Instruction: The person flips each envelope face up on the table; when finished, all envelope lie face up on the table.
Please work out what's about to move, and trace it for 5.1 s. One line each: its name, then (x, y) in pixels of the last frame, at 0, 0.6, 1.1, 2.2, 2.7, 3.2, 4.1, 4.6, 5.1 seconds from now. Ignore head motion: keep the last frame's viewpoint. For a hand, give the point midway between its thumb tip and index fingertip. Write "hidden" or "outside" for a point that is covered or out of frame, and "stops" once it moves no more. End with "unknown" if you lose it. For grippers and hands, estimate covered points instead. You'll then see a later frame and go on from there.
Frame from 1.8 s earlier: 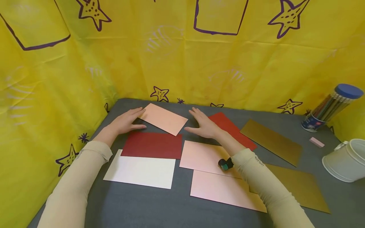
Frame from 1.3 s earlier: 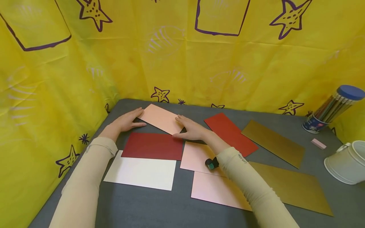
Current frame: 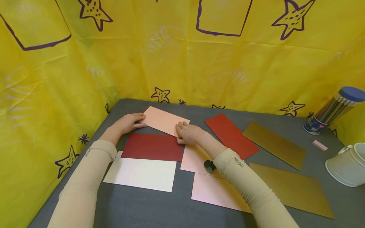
peach pink envelope: (165, 121) (164, 119) (164, 116) (154, 113) stops
left hand: (143, 121) (141, 122) (138, 113) (128, 114) (127, 114) (128, 115) (169, 122) (198, 130) (211, 129)
right hand: (174, 133) (177, 129) (182, 120) (173, 119) (172, 121) (172, 121) (206, 125) (230, 141) (239, 151)

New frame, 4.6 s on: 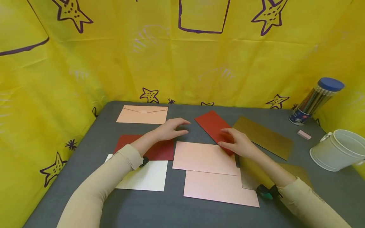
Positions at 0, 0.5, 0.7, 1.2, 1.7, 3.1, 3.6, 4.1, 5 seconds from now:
bright red envelope: (218, 130) (218, 130) (221, 131) (220, 133) (221, 134) (216, 131) (207, 119) (196, 115) (194, 117)
left hand: (187, 129) (200, 127) (199, 126) (197, 127) (196, 129) (186, 132) (179, 124) (170, 119) (171, 120)
right hand: (219, 137) (227, 147) (228, 148) (230, 148) (232, 152) (235, 138) (228, 128) (217, 122) (215, 122)

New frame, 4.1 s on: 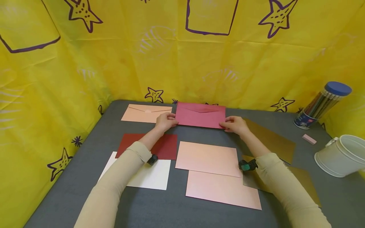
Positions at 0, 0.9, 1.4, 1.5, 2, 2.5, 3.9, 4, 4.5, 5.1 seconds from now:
left hand: (175, 119) (175, 120) (175, 120) (175, 120) (176, 119) (186, 119) (243, 133) (243, 132) (243, 134) (241, 137)
right hand: (221, 123) (219, 123) (219, 123) (219, 123) (219, 123) (225, 124) (284, 152) (285, 151) (285, 152) (285, 156)

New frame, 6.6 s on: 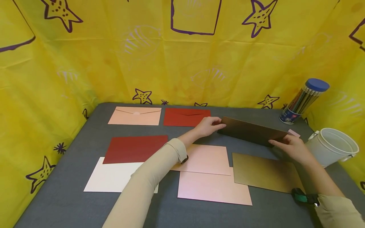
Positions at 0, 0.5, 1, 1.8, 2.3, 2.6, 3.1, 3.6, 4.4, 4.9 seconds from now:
gold envelope: (252, 131) (250, 127) (245, 123) (240, 121) stops
left hand: (222, 128) (219, 128) (220, 127) (221, 127) (221, 128) (221, 128) (211, 132) (177, 134) (123, 152) (117, 153)
right hand: (271, 143) (270, 141) (269, 129) (263, 126) (263, 126) (263, 127) (250, 118) (212, 123) (163, 146) (157, 152)

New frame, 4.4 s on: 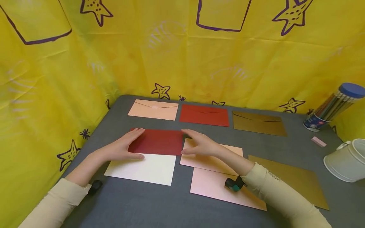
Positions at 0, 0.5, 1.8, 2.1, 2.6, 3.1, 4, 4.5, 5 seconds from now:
dark red envelope: (156, 142) (155, 142) (154, 137) (152, 134) (151, 131) (149, 129) (146, 133) stops
left hand: (141, 144) (136, 144) (131, 140) (126, 135) (124, 133) (119, 130) (116, 131) stops
right hand: (180, 141) (173, 147) (171, 142) (172, 138) (176, 139) (173, 141) (168, 143) stops

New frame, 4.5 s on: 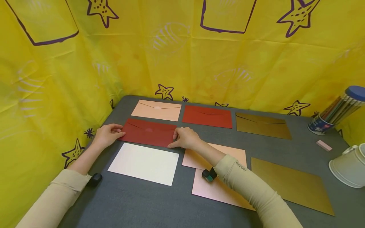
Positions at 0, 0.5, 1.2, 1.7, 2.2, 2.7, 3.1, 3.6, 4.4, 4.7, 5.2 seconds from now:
light pink envelope: (206, 162) (206, 162) (206, 162) (206, 162) (206, 162) (218, 156) (219, 155) (223, 149) (210, 137) (207, 138) (207, 139)
left hand: (119, 131) (120, 131) (165, 139) (187, 157) (191, 159) (191, 159) (191, 159) (191, 146) (180, 134) (179, 135) (178, 137)
right hand: (169, 145) (170, 142) (199, 144) (226, 163) (235, 166) unknown

